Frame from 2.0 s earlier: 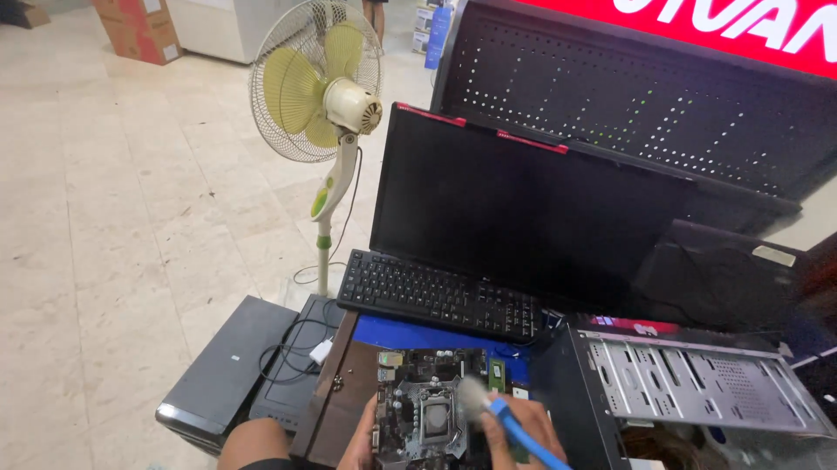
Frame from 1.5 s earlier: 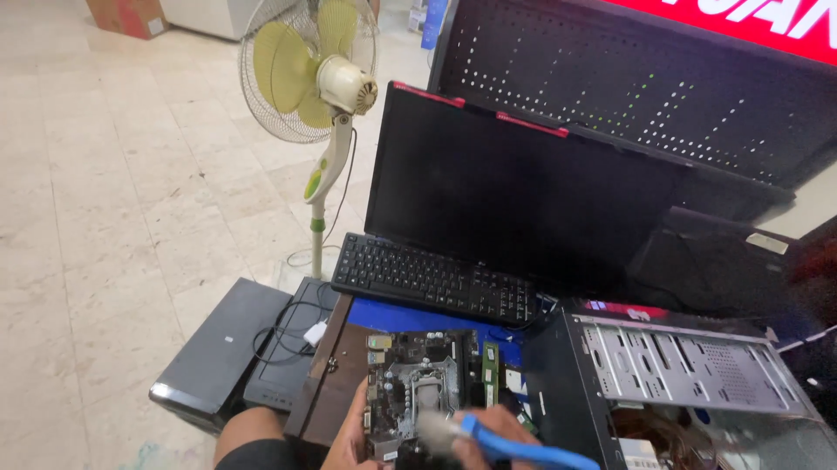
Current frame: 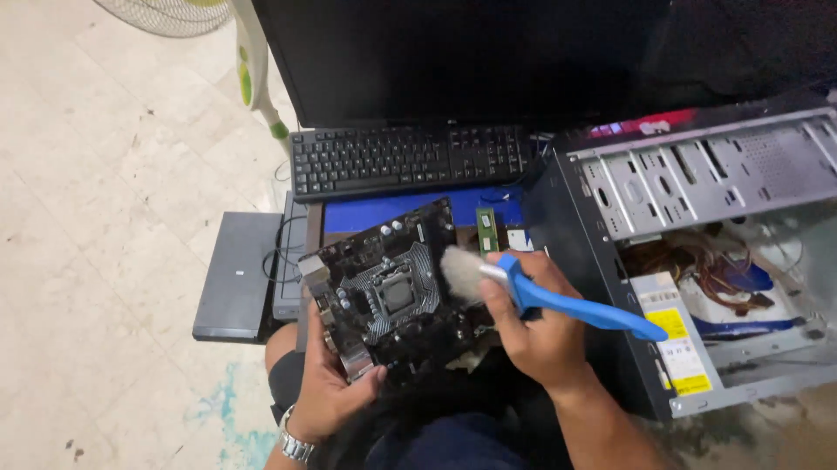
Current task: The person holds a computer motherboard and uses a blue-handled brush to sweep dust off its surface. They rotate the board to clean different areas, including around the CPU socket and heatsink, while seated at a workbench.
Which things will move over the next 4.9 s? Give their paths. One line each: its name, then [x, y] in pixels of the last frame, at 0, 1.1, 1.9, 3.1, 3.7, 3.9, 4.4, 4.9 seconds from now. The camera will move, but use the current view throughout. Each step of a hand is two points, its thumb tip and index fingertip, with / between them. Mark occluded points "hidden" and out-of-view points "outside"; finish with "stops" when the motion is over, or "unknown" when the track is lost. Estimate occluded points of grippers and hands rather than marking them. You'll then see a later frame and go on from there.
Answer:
black computer motherboard: [396, 298] [394, 323] [333, 295] [393, 268] [268, 271] [276, 272] [336, 296] [375, 316]
blue-handled brush: [539, 295] [562, 263] [528, 285] [514, 312] [358, 447] [424, 433] [544, 316] [437, 362]
left hand: [384, 369]/[321, 292] [373, 399]/[310, 320] [317, 370]/[263, 296] [335, 302]/[304, 259] [280, 326]/[232, 279] [247, 337]/[240, 289] [278, 328]/[288, 290] [328, 343]/[336, 303]
right hand: [484, 292]/[488, 270] [502, 247]/[500, 233] [486, 288]/[481, 300] [447, 317]/[462, 316] [305, 436]/[328, 397] [367, 440]/[384, 392] [478, 298]/[495, 267] [413, 312]/[381, 300]

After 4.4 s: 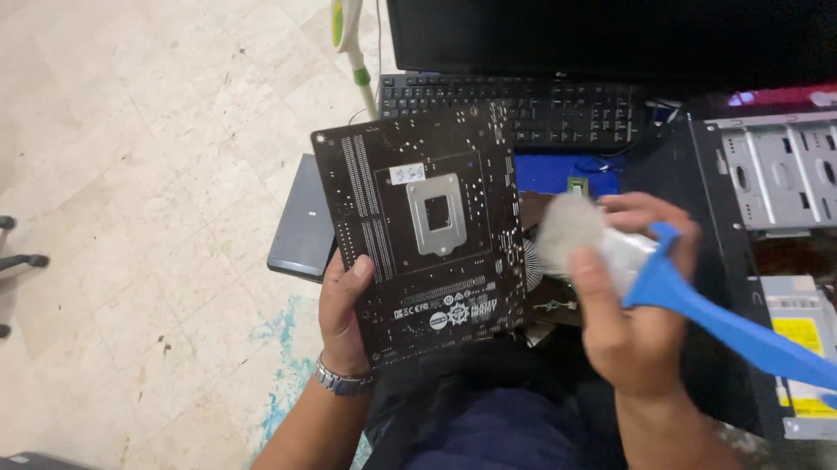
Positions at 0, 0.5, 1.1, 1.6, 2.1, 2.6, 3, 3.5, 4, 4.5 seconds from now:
black computer motherboard: [425, 238] [461, 264] [442, 262] [444, 257] [455, 259] [479, 255] [468, 228] [464, 234] [486, 264] [466, 243]
blue-handled brush: [674, 290] [533, 320] [652, 274] [594, 283] [593, 280] [623, 284] [538, 327] [502, 338] [560, 338] [519, 313]
left hand: [368, 260]/[378, 225] [413, 282]/[422, 245] [384, 271]/[400, 245] [360, 251]/[391, 251] [381, 260]/[408, 232] [419, 263]/[420, 220] [487, 343]/[439, 222] [437, 286]/[407, 235] [443, 289]/[426, 237] [441, 290]/[415, 228]
right hand: [593, 259]/[617, 228] [510, 264]/[482, 246] [592, 248]/[576, 228] [557, 276]/[539, 259] [562, 278]/[548, 261] [567, 289]/[577, 282] [491, 317]/[494, 290] [477, 314]/[453, 291] [500, 327]/[484, 289] [479, 318]/[485, 319]

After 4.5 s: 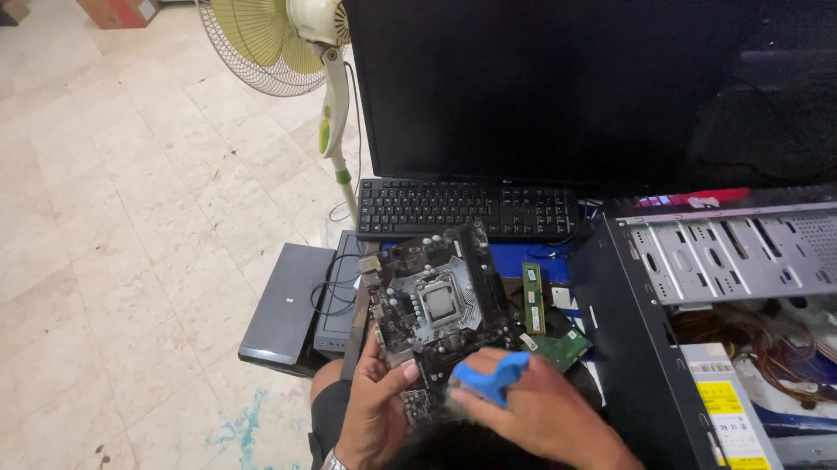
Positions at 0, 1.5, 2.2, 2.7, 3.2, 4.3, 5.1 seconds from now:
black computer motherboard: [439, 320] [392, 285] [383, 278] [379, 277] [395, 292] [422, 319] [441, 337]
blue-handled brush: [488, 383] [501, 439] [522, 402] [604, 354] [568, 336] [582, 326] [619, 348]
left hand: [418, 363]/[394, 308] [399, 383]/[328, 328] [394, 381]/[330, 310] [388, 384]/[335, 316] [394, 387]/[332, 316] [392, 396]/[360, 318] [399, 391]/[382, 324]
right hand: [452, 388]/[458, 390] [462, 416]/[438, 412] [496, 372]/[464, 367] [526, 329]/[535, 307] [529, 324]/[530, 320] [531, 313]/[523, 310] [548, 309]/[546, 289]

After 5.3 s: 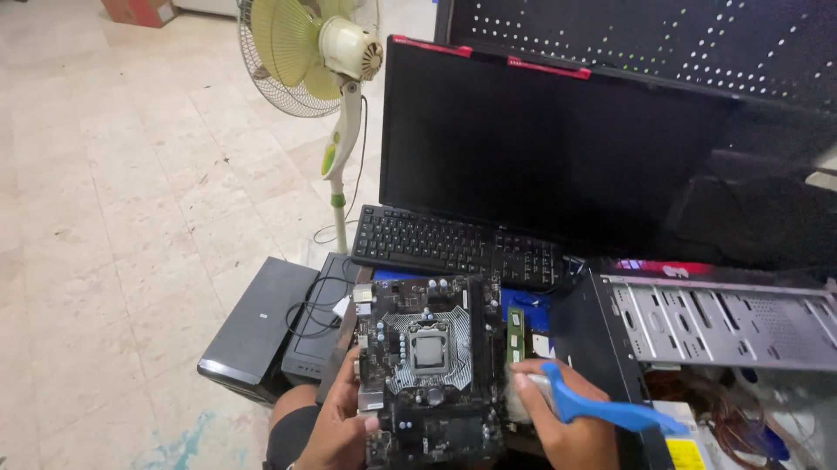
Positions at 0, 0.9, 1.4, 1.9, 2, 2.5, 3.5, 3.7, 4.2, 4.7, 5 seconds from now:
black computer motherboard: [429, 368] [422, 372] [413, 368] [400, 355] [401, 356] [400, 322] [432, 319] [434, 319] [441, 326] [422, 319] [422, 323]
blue-handled brush: [582, 407] [581, 406] [554, 405] [563, 414] [586, 405] [537, 419] [518, 428] [493, 431] [510, 438] [522, 430] [521, 431]
left hand: [380, 404]/[364, 346] [357, 394]/[360, 340] [342, 391]/[349, 335] [339, 398]/[344, 323] [342, 401]/[348, 330] [366, 398]/[341, 326] [410, 408]/[374, 336] [415, 411]/[379, 340] [415, 417]/[388, 338] [399, 415]/[365, 343] [397, 419]/[363, 345]
right hand: [523, 371]/[517, 369] [535, 376]/[544, 355] [508, 382]/[509, 368] [502, 407]/[499, 394] [526, 386]/[524, 373] [479, 388]/[477, 373] [486, 382]/[472, 370] [473, 385]/[464, 371] [486, 392]/[475, 379] [501, 374]/[489, 368] [494, 377]/[482, 371]

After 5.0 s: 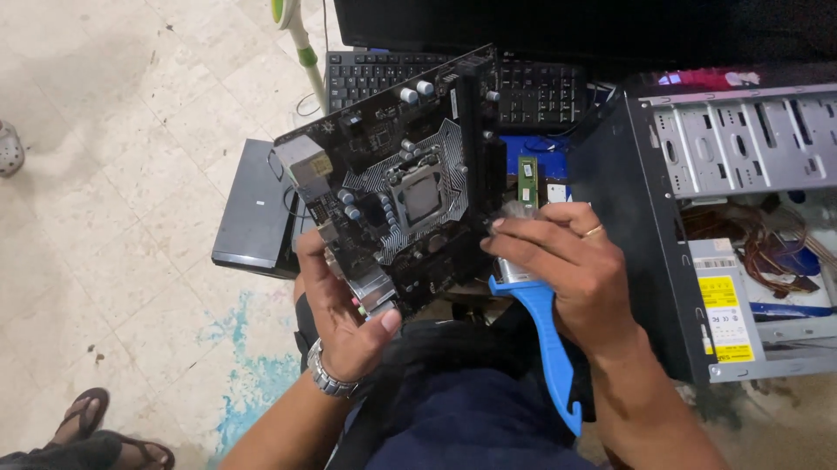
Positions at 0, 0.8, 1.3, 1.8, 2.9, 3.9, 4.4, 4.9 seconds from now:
black computer motherboard: [408, 196] [410, 192] [387, 187] [394, 188] [405, 196] [421, 217] [452, 268] [435, 227]
blue-handled brush: [538, 303] [623, 295] [603, 267] [579, 244] [648, 275] [766, 305] [686, 131] [737, 145]
left hand: [392, 310]/[339, 232] [366, 307]/[315, 210] [341, 319]/[273, 215] [358, 322]/[278, 229] [394, 366]/[302, 267] [378, 326]/[341, 247] [382, 340]/[380, 262] [374, 294]/[359, 205]
right hand: [503, 247]/[489, 242] [527, 256]/[545, 238] [552, 224]/[548, 215] [510, 240]/[523, 234] [592, 250]/[587, 226] [697, 305]/[712, 251] [616, 168]/[631, 115] [640, 157]/[651, 118]

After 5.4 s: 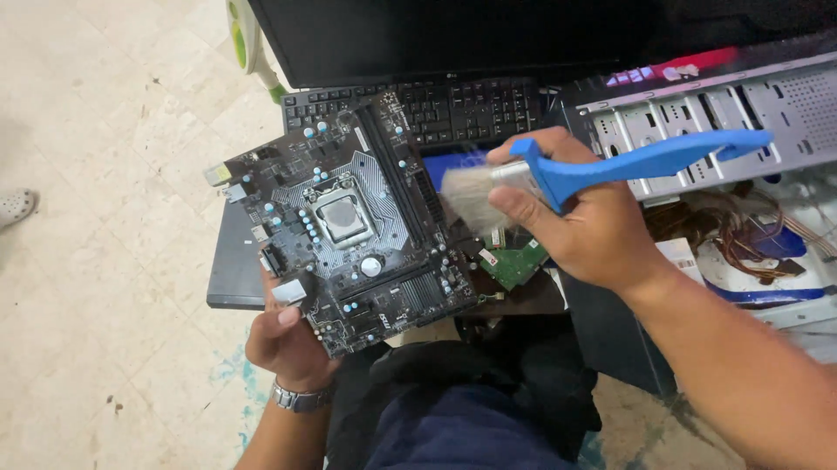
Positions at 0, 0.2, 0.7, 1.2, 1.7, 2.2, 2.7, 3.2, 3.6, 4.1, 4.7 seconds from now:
black computer motherboard: [351, 228] [341, 221] [312, 207] [342, 202] [370, 217] [370, 233] [376, 243] [363, 227] [379, 229] [366, 223] [364, 222]
blue-handled brush: [582, 174] [524, 232] [571, 194] [566, 237] [524, 304] [520, 285] [535, 256] [602, 195] [639, 187] [567, 204] [537, 224]
left hand: [290, 312]/[277, 218] [285, 308]/[272, 216] [262, 292]/[247, 212] [319, 304]/[267, 225] [334, 291]/[306, 219] [329, 288]/[310, 225] [327, 293]/[312, 226] [318, 291]/[297, 216] [322, 316]/[306, 228] [305, 303]/[281, 212] [303, 301]/[283, 217]
right hand: [495, 196]/[492, 170] [485, 255]/[475, 247] [497, 221]/[492, 212] [477, 233]/[470, 208] [472, 304]/[438, 292] [496, 268]/[447, 262] [497, 247]/[466, 236] [526, 182]/[521, 156] [546, 175]/[548, 136] [503, 211]/[488, 178] [494, 237]/[501, 244]

